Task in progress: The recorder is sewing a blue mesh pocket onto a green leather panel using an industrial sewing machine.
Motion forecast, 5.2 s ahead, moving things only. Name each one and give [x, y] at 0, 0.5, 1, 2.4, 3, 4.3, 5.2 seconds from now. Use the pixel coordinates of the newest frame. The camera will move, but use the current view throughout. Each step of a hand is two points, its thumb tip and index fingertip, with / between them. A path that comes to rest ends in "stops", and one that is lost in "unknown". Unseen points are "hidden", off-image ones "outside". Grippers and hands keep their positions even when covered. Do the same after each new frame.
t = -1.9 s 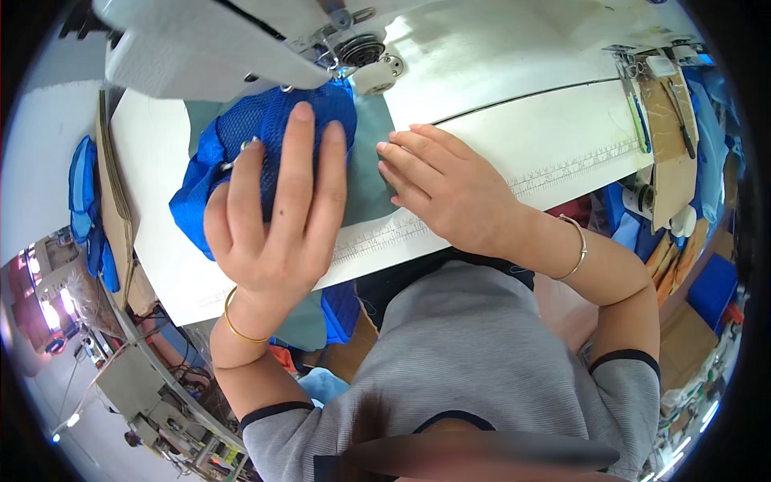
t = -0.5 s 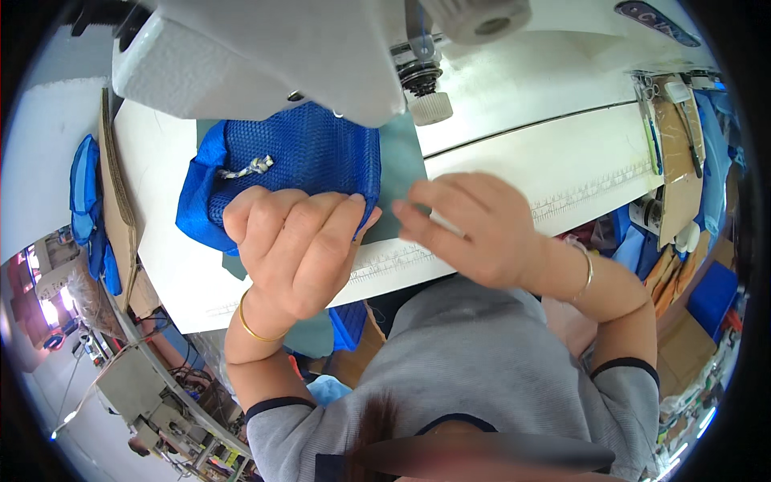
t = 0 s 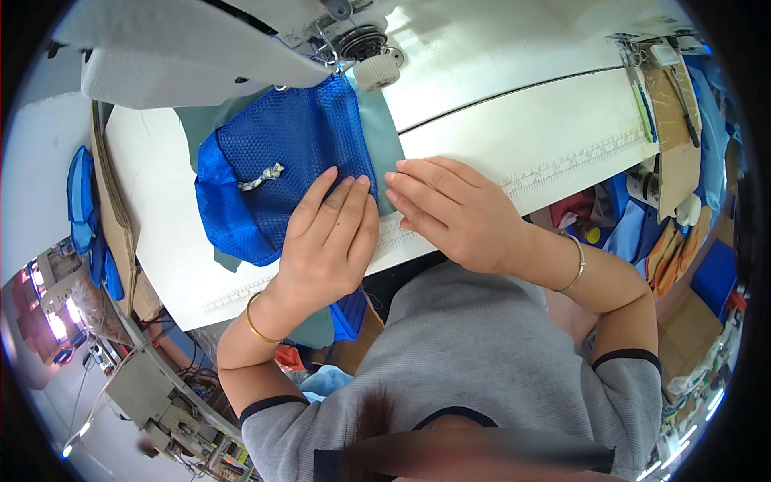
blue mesh pocket: [287, 163] [291, 167] [278, 156] [289, 165] [282, 152] [272, 133] [280, 126]
green leather panel: [379, 139] [381, 139] [204, 129] [212, 104] [208, 93] [214, 204] [227, 209]
left hand: [361, 226]/[365, 203] [365, 224]/[373, 200] [345, 172]/[359, 135] [361, 142]/[352, 107] [363, 154]/[352, 116] [343, 179]/[344, 143] [340, 155]/[349, 130]
right hand: [413, 223]/[400, 194] [418, 221]/[399, 192] [414, 214]/[384, 183] [418, 208]/[388, 180] [416, 193]/[386, 166] [396, 137]/[374, 121] [395, 151]/[377, 125]

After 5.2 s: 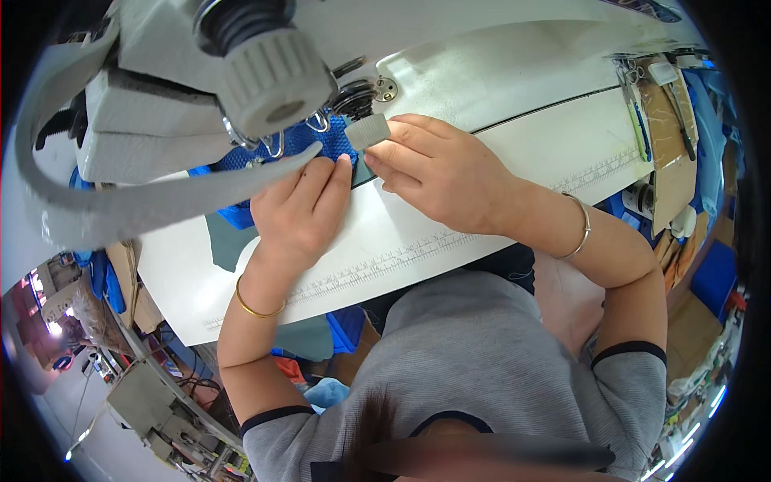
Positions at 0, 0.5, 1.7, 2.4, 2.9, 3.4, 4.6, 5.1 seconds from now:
blue mesh pocket: [277, 157] [267, 159] [264, 155] [261, 158] [258, 151] [239, 136] [237, 137] [233, 135]
green leather panel: [229, 241] [226, 239] [218, 222] [219, 227] [183, 128] [212, 200] stops
left hand: [337, 183]/[344, 161] [332, 173]/[341, 154] [348, 184]/[349, 167] [354, 185]/[354, 164] [354, 180]/[349, 166] [335, 156]/[333, 141] [330, 141]/[333, 124] [328, 135]/[331, 120]
right hand: [390, 180]/[372, 156] [395, 183]/[391, 169] [398, 179]/[387, 161] [398, 181]/[384, 164] [405, 180]/[388, 160] [381, 153]/[372, 139] [384, 122]/[376, 122] [378, 123]/[366, 118]

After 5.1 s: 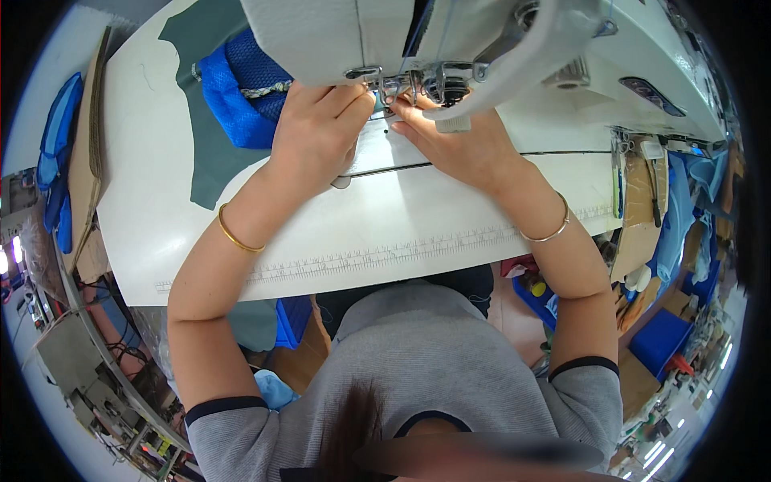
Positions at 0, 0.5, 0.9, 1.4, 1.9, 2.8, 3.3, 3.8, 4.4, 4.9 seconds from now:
blue mesh pocket: [263, 87] [297, 113] [346, 186] [350, 175] [342, 177] [336, 187] [335, 193] [338, 189] [336, 192] [339, 185]
green leather panel: [214, 151] [193, 52] [266, 270] [243, 233] [225, 181] [209, 182] [208, 181] [207, 181] [208, 182] [206, 174]
left hand: [353, 120]/[364, 107] [307, 79]/[308, 75] [344, 122]/[323, 121] [335, 101]/[322, 100] [349, 97]/[337, 92] [372, 143]/[376, 116] [371, 151]/[377, 118] [367, 155]/[381, 114] [364, 149]/[381, 112] [365, 156]/[378, 115]
right hand: [405, 124]/[396, 115] [402, 126]/[398, 114] [414, 119]/[425, 122] [391, 126]/[409, 120] [387, 133]/[394, 156] [376, 135]/[379, 165] [400, 155]/[399, 138] [404, 228]/[411, 186] [391, 166]/[409, 145] [387, 160]/[401, 123]

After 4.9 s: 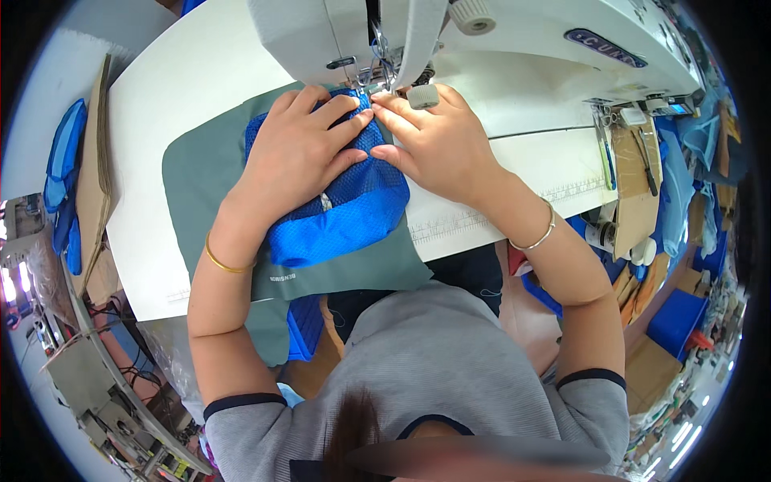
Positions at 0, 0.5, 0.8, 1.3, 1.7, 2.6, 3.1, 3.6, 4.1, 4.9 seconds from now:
blue mesh pocket: [335, 183] [334, 185] [344, 180] [321, 159] [317, 162] [328, 184] stops
left hand: [357, 154]/[365, 115] [354, 153]/[365, 113] [357, 199]/[370, 160] [351, 239]/[366, 217] [350, 243]/[365, 225] [346, 147]/[360, 116] [349, 145]/[363, 116] [357, 150]/[364, 118] [361, 153]/[365, 116] [362, 143]/[365, 109]
right hand: [378, 156]/[387, 121] [378, 154]/[379, 111] [373, 139]/[369, 109] [367, 134]/[362, 107] [376, 142]/[372, 107] [377, 147]/[375, 119] [363, 143]/[386, 158] [389, 176]/[390, 160] [409, 180]/[399, 157] [405, 172]/[396, 150]

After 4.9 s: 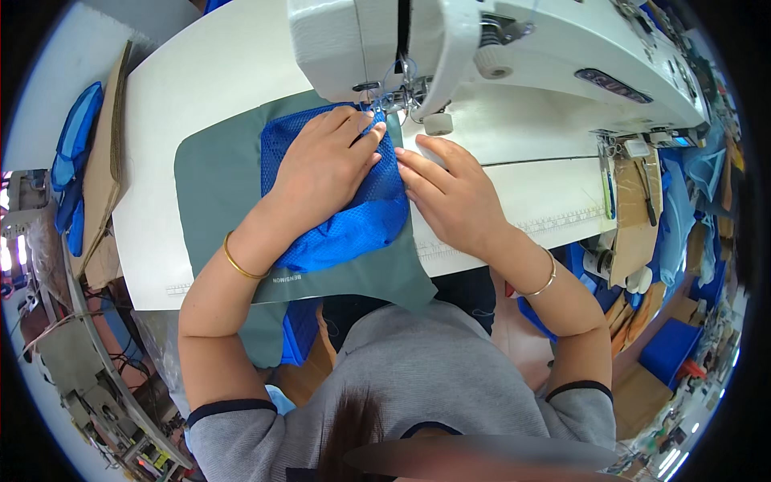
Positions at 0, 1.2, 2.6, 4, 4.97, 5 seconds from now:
blue mesh pocket: [337, 193] [293, 141] [287, 118] stops
green leather panel: [223, 187] [231, 88] [221, 67] [214, 67] stops
thin blue sewing thread: [541, 83] [541, 83] [347, 77] [374, 204] stops
left hand: [373, 159]/[379, 127] [339, 193]/[357, 178] [373, 134]/[349, 114] [365, 311]/[352, 308] [370, 304]/[360, 302] [370, 306]/[359, 303]
right hand: [412, 191]/[405, 169] [406, 180]/[396, 150] [400, 146]/[406, 128] [384, 101]/[365, 124] [384, 98]/[383, 115] [381, 99]/[379, 115]

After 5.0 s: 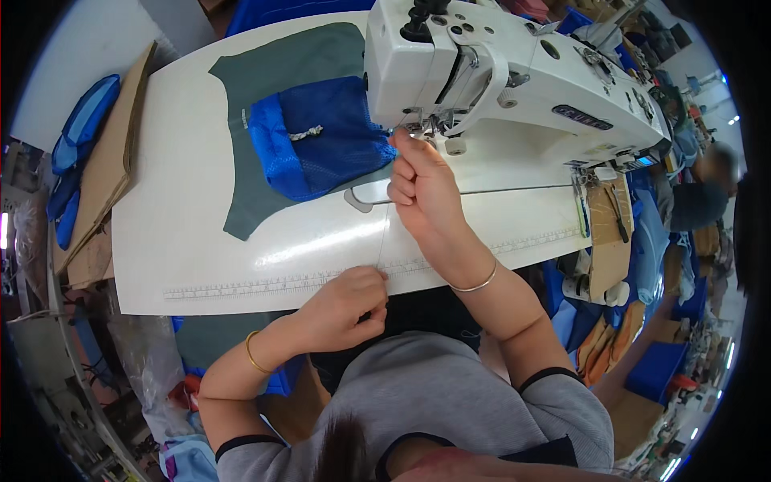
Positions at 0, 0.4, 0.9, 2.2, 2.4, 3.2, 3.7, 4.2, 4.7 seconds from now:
thread snips: [582, 214] [582, 214] [582, 214] [451, 193] [497, 168] hidden hidden hidden hidden
thin blue sewing thread: [385, 229] [391, 219] [455, 222] [388, 173] [360, 129] [346, 129] stops
left hand: [380, 316]/[371, 312] [385, 303]/[381, 301] [423, 226]/[438, 221] [383, 183]/[393, 182] [375, 138]/[375, 139] [369, 130]/[368, 129] stops
right hand: [402, 131]/[399, 144] [396, 135]/[394, 144] [484, 227]/[480, 227] [433, 206]/[440, 195] [481, 170]/[487, 157] [491, 169]/[498, 152] stops

